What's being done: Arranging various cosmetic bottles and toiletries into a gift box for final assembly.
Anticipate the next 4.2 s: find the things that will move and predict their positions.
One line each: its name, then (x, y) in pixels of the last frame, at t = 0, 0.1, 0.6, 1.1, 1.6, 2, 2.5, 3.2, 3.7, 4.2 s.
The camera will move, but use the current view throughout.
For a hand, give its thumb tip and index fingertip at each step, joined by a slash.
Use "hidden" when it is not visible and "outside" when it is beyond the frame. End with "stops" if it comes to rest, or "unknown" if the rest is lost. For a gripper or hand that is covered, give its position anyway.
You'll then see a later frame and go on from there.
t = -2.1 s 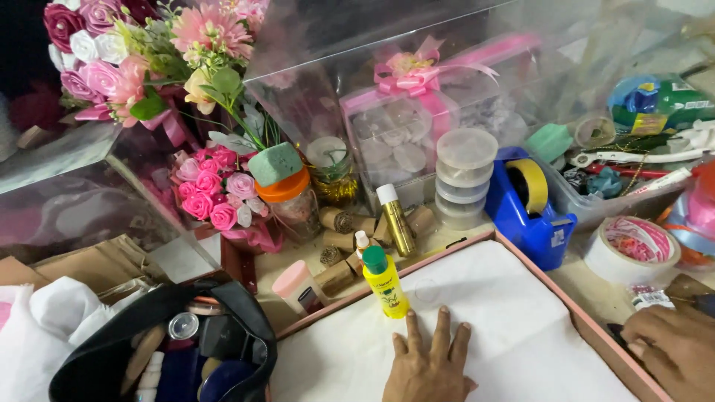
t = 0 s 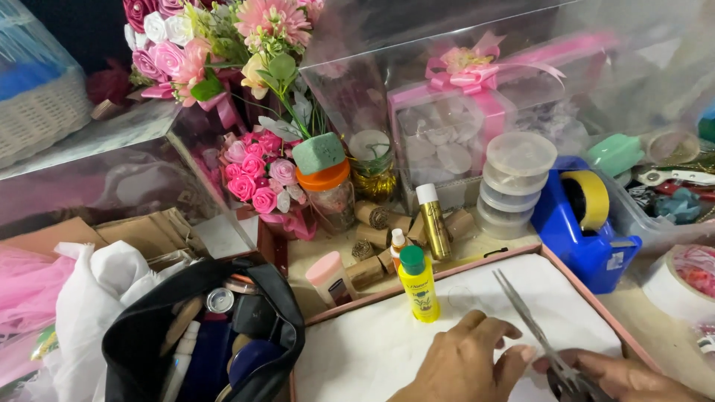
black-handled scissors: (552, 353) (557, 345) (530, 342) (536, 337) (537, 329) (539, 324) (536, 332) (539, 332) (536, 346) (535, 348)
yellow bottle with green cap: (419, 286) (419, 286) (419, 286) (419, 286) (419, 286) (425, 287) (416, 255) (409, 285) (395, 277) (381, 289)
left hand: (525, 352)/(513, 346) (518, 368)/(494, 337) (519, 363)/(477, 320) (473, 322)/(468, 308) (412, 221)/(394, 242) (442, 285)/(440, 256) (479, 278)/(475, 273) (465, 305)/(463, 307) (451, 295)/(455, 295) (451, 297)/(454, 301)
right hand: (582, 394)/(534, 367) (573, 385)/(534, 365) (558, 339)/(527, 358) (555, 334)/(525, 355) (551, 335)/(526, 350) (555, 333)/(528, 340) (545, 340)/(526, 349) (551, 340)/(518, 347) (548, 360)/(523, 370) (544, 352)/(527, 371)

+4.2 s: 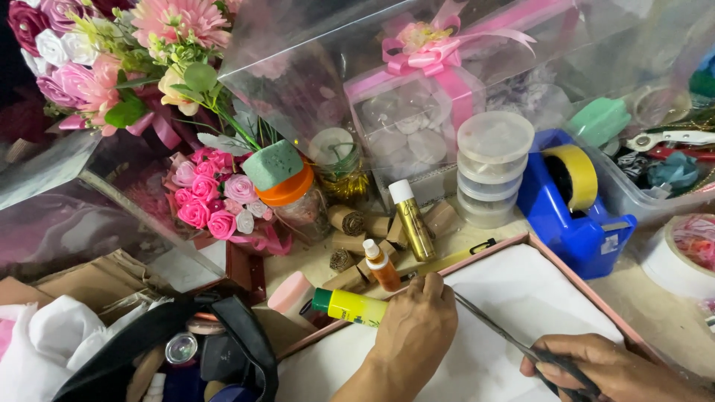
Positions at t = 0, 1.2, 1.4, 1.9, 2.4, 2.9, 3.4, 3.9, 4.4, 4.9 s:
left hand: (431, 304)/(435, 308) (435, 308)/(438, 305) (433, 308)/(437, 305) (434, 310)/(438, 313) (439, 313)/(442, 313) (434, 308)/(438, 304) (429, 299)/(434, 304) (432, 297)/(435, 301) (439, 292)/(434, 305) (433, 298)/(434, 308)

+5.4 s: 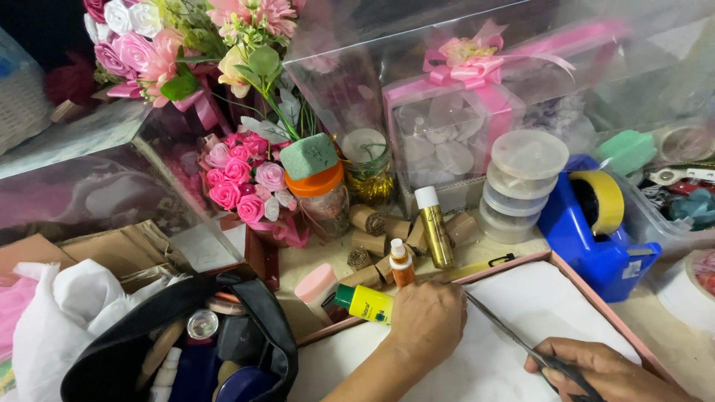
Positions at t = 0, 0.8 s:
right hand: (541, 367)/(522, 372) (544, 365)/(539, 368)

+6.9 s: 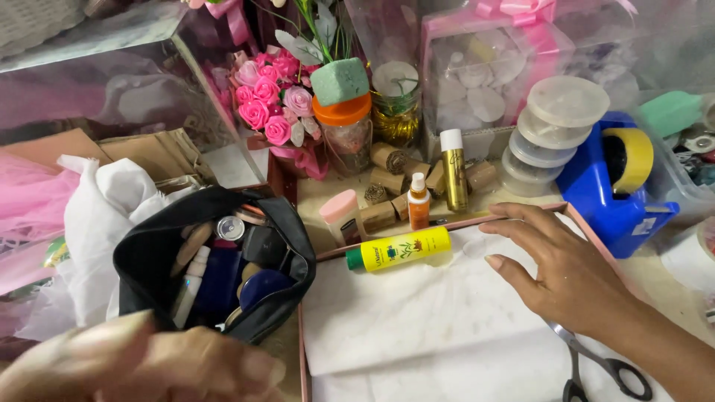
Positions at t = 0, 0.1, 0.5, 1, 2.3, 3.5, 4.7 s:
black-handled scissors: (570, 341) (570, 341) (570, 341) (582, 347) (678, 324) (694, 344) (582, 311)
yellow bottle with green cap: (399, 249) (399, 249) (415, 252) (418, 251) (402, 260) stops
pink gift box with white lining: (464, 329) (465, 330) (480, 336) (483, 334) (484, 333) (474, 340) (453, 323)
right hand: (493, 263)/(481, 231) (495, 260)/(485, 228) (535, 257)/(530, 229) (595, 378)/(616, 357) (661, 325)/(660, 309) (681, 365)/(665, 337) (607, 329)/(585, 332)

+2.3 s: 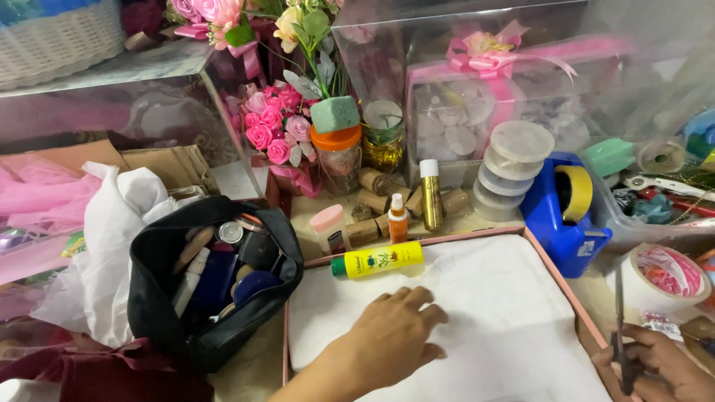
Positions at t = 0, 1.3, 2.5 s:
black-handled scissors: (620, 341) (633, 358) (527, 318)
pink gift box with white lining: (441, 333) (433, 339) (417, 327)
left hand: (446, 353)/(444, 321) (463, 354)/(457, 323) (487, 338)/(479, 344)
right hand: (607, 342)/(608, 328) (623, 378)/(612, 353) (549, 336)/(534, 340)

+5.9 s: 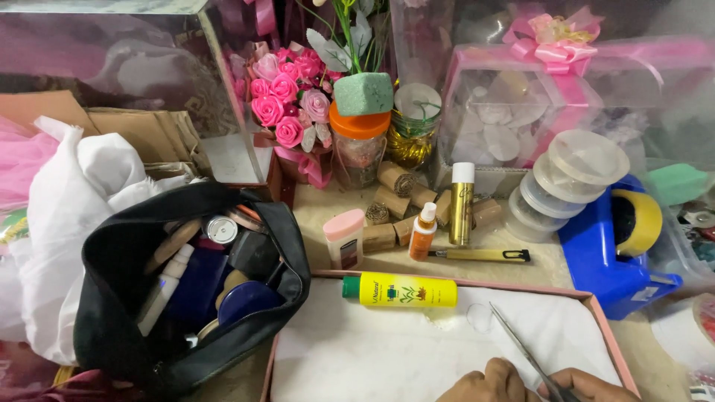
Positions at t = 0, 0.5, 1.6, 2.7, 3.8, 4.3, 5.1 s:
black-handled scissors: hidden (544, 366) (564, 346) (564, 342) (560, 324) (557, 319) (549, 313)
left hand: (521, 382)/(504, 389) (485, 355)/(479, 358) (490, 364)/(493, 353) (495, 362)/(491, 350) (492, 378)/(496, 355) (490, 383)/(495, 356) (490, 375)/(497, 354)

